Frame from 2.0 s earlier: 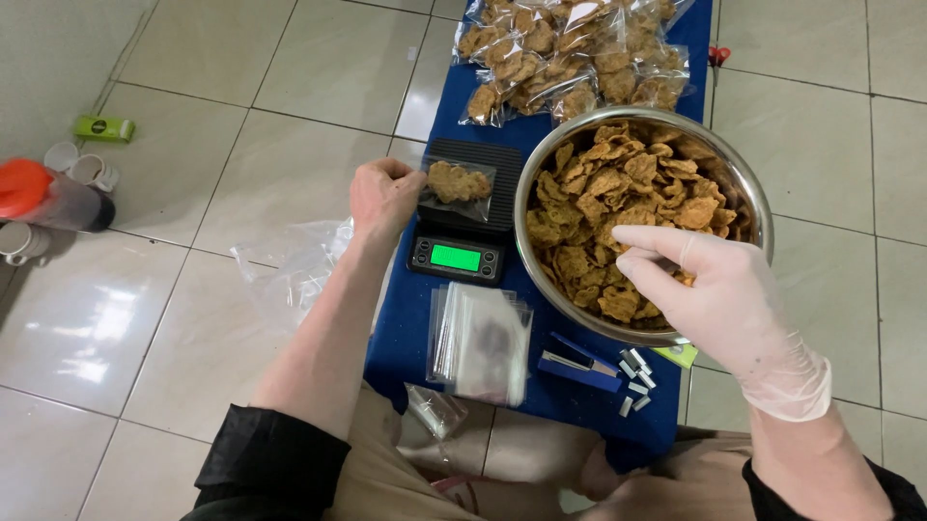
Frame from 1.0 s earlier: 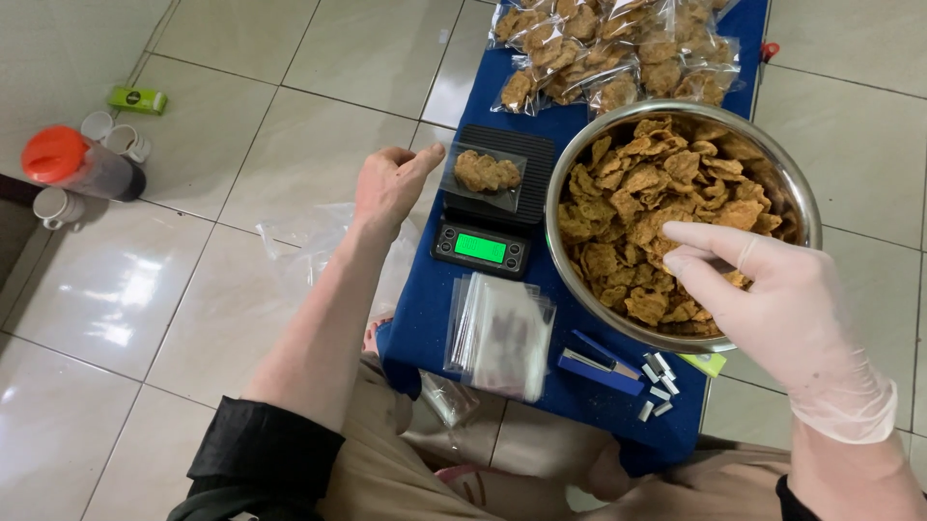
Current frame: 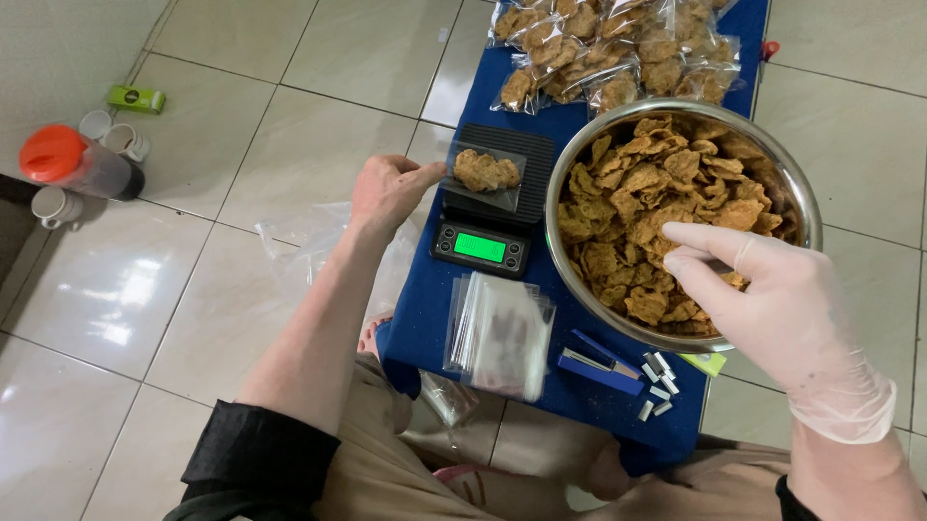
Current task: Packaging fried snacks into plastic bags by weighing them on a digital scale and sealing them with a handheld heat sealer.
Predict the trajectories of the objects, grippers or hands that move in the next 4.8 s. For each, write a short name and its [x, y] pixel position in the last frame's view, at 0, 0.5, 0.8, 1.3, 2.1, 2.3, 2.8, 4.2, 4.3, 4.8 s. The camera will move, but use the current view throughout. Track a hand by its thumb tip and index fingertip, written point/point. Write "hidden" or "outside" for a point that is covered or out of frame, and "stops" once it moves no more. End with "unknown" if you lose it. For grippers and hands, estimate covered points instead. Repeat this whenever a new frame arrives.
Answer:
small clear bag of fried snacks: [485, 174] [485, 174] [485, 174] [486, 173] [451, 147] [502, 170] [601, 289] [570, 236] [567, 230] [548, 222]
left hand: [443, 169]/[430, 186] [449, 170]/[431, 189] [448, 173]/[433, 192] [449, 173]/[436, 188] [423, 148]/[438, 151] [464, 161]/[475, 170] [581, 253]/[576, 264] [569, 264]/[572, 231] [570, 259]/[572, 223] [548, 247]/[549, 220]
right hand: [678, 261]/[669, 233] [677, 263]/[668, 233] [675, 262]/[666, 235] [673, 263]/[663, 236] [671, 261]/[664, 233] [666, 247]/[664, 211] [626, 255]/[626, 244] [620, 263]/[639, 270] [650, 248]/[648, 249] [639, 287]/[657, 295]

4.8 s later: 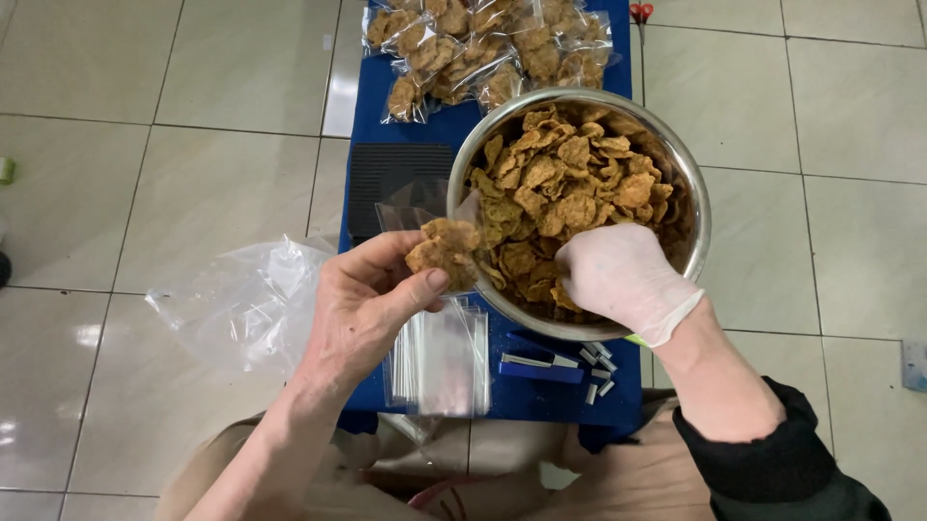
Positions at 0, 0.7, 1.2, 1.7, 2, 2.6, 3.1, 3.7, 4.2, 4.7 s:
small clear bag of fried snacks: [443, 249] [455, 248] [456, 251] [456, 248] [457, 250] [479, 268] [502, 304] [514, 308] [517, 297] [503, 291]
small fried snack piece: hidden hidden hidden hidden hidden [550, 260] [545, 282] [533, 312] hidden hidden
left hand: [447, 276]/[445, 244] [459, 274]/[456, 246] [463, 275]/[458, 244] [466, 275]/[463, 245] [471, 276]/[465, 246] [481, 298]/[477, 261] [503, 327]/[508, 293] [515, 336]/[525, 292] [509, 323]/[519, 286] [503, 317]/[509, 267]
right hand: [559, 279]/[578, 282] [551, 279]/[566, 287] [528, 302]/[526, 300] [514, 294]/[522, 296] [522, 300]/[518, 307] [557, 254]/[537, 247] [555, 264]/[551, 270] [548, 314]/[534, 310] [556, 299]/[542, 269] [562, 284]/[555, 203]

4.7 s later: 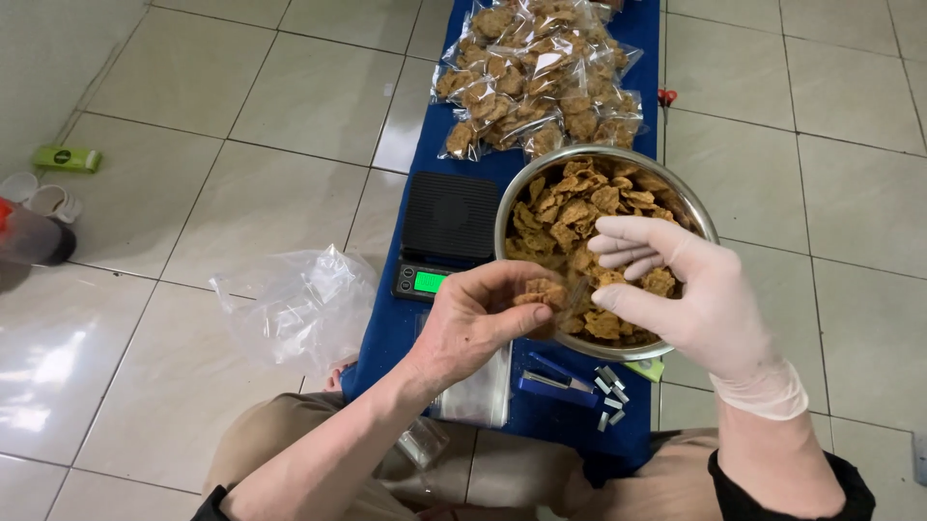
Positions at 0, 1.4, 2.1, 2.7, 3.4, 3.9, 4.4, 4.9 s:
small clear bag of fried snacks: [545, 297] [549, 316] [543, 314] [547, 314] [556, 313] [557, 312] [560, 307] [572, 307]
left hand: [546, 315]/[553, 277] [567, 298]/[544, 248] [548, 263]/[554, 257] [546, 270]/[544, 260] [526, 268]/[534, 267] [537, 277]/[536, 269] [546, 274]/[552, 262] [547, 274]/[557, 257]
right hand: [598, 294]/[598, 227] [577, 279]/[576, 289] [576, 271]/[574, 260] [577, 273]/[580, 257] [591, 283]/[592, 278] [579, 284]/[585, 275] [590, 272]/[585, 265] [600, 264]/[600, 262]

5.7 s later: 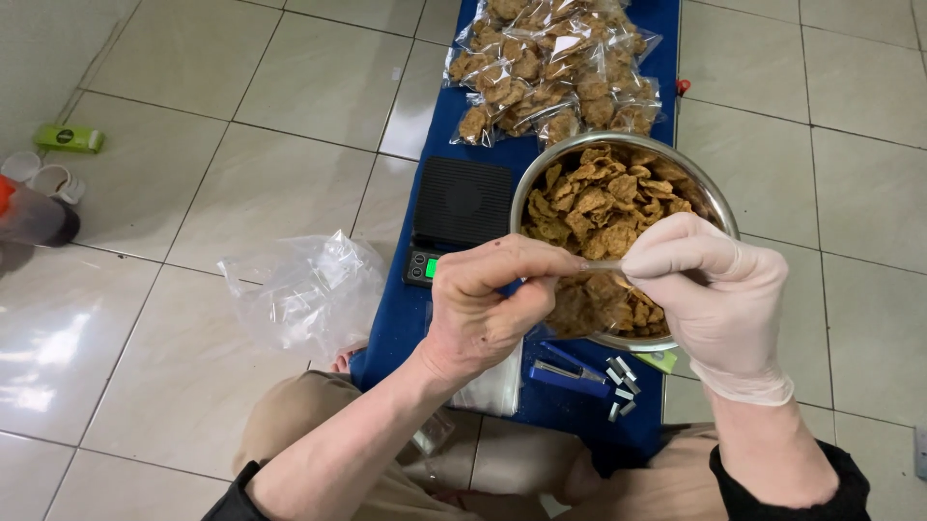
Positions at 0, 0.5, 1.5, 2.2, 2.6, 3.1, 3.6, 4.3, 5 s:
small clear bag of fried snacks: [588, 301] [580, 304] [582, 300] [556, 300] [552, 311] [507, 277] [479, 319] [517, 354] [565, 301]
blue stapler: [569, 372] [569, 372] [569, 372] [569, 372] [569, 372] [569, 372] [553, 370] [611, 368] [610, 302]
left hand: [542, 271]/[576, 270] [538, 268]/[574, 271] [566, 279]/[579, 269] [551, 280]/[555, 283] [562, 278]/[570, 263] [509, 244]/[512, 244] [501, 286]/[503, 284] [511, 344]/[527, 352] [544, 286]/[558, 292]
right hand: [625, 271]/[634, 271] [609, 279]/[620, 275] [600, 265]/[600, 263] [594, 280]/[574, 250] [595, 277]/[578, 290] [594, 318]/[582, 327] [558, 397]/[569, 342] [593, 393]/[579, 338] [604, 316]/[591, 284]

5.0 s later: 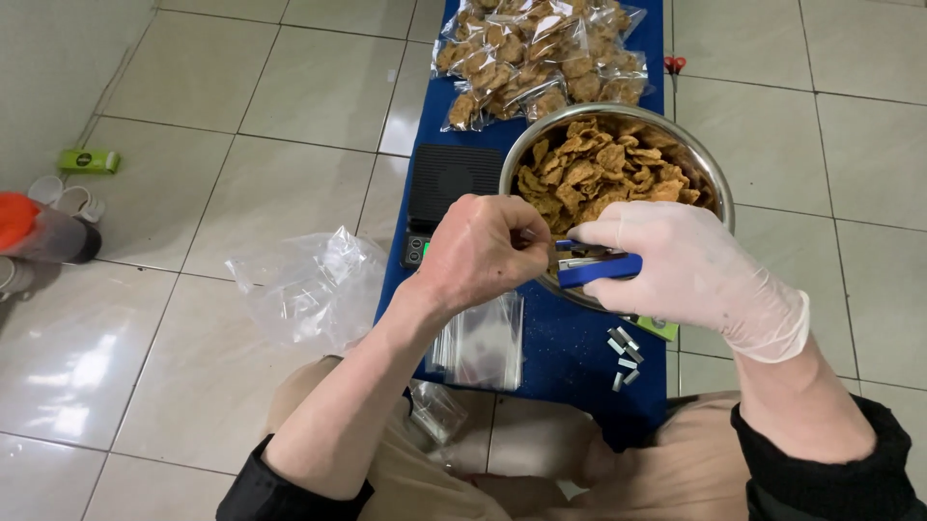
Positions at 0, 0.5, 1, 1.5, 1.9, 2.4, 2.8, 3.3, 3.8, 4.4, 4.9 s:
small clear bag of fried snacks: [552, 265] [562, 262] [559, 268] [555, 274] [540, 280] [551, 282] [559, 281] [560, 283] [531, 262] [515, 218] [535, 231]
blue stapler: [597, 263] [596, 266] [590, 268] [591, 276] [595, 279] [597, 279] [599, 280] [598, 282] [619, 260] [554, 347] [539, 339]
left hand: [530, 252]/[544, 257] [542, 249]/[551, 255] [540, 253]/[551, 259] [545, 258]/[567, 262] [528, 253]/[546, 261] [537, 261]/[554, 266] [552, 259]/[567, 260] [552, 263]/[569, 264] [520, 231]/[538, 232] [482, 190]/[482, 167] [500, 198]/[505, 182]
right hand: [593, 279]/[578, 249] [601, 275]/[590, 253] [599, 270]/[589, 255] [602, 281]/[605, 272] [597, 287]/[600, 271] [591, 289]/[591, 273] [589, 289]/[593, 272] [590, 292]/[599, 273] [599, 285]/[587, 223] [555, 366]/[543, 316] [554, 357]/[545, 307]

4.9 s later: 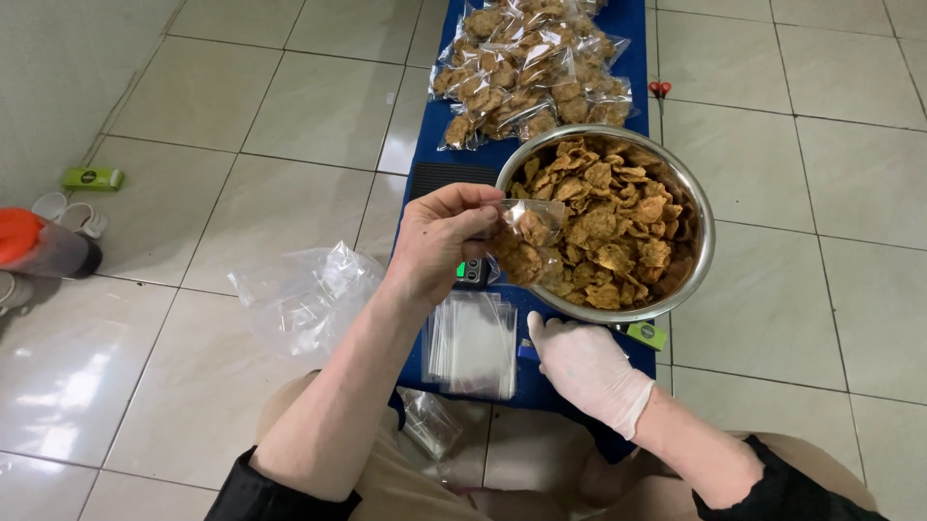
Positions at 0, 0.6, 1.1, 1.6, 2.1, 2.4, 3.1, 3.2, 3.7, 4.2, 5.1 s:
small clear bag of fried snacks: [526, 240] [541, 240] [548, 242] [598, 63] [545, 86] [545, 86] hidden hidden hidden hidden hidden
left hand: [493, 211]/[498, 197] [507, 219]/[509, 204] [502, 215]/[500, 191] [441, 202]/[443, 184] [411, 201]/[411, 180] [452, 257]/[461, 258] [491, 397]/[479, 371] [487, 390]/[475, 374] [486, 382]/[470, 372] [463, 363]/[477, 369] [472, 355]/[472, 351]
right hand: [548, 367]/[538, 318] [578, 278]/[583, 254] [591, 267]/[590, 255] [656, 93]/[653, 75] [632, 107]/[628, 79] [627, 191]/[612, 166] [577, 348]/[566, 333] [578, 350]/[567, 336] [569, 351]/[558, 338] [567, 356]/[554, 339] [535, 409]/[527, 402]

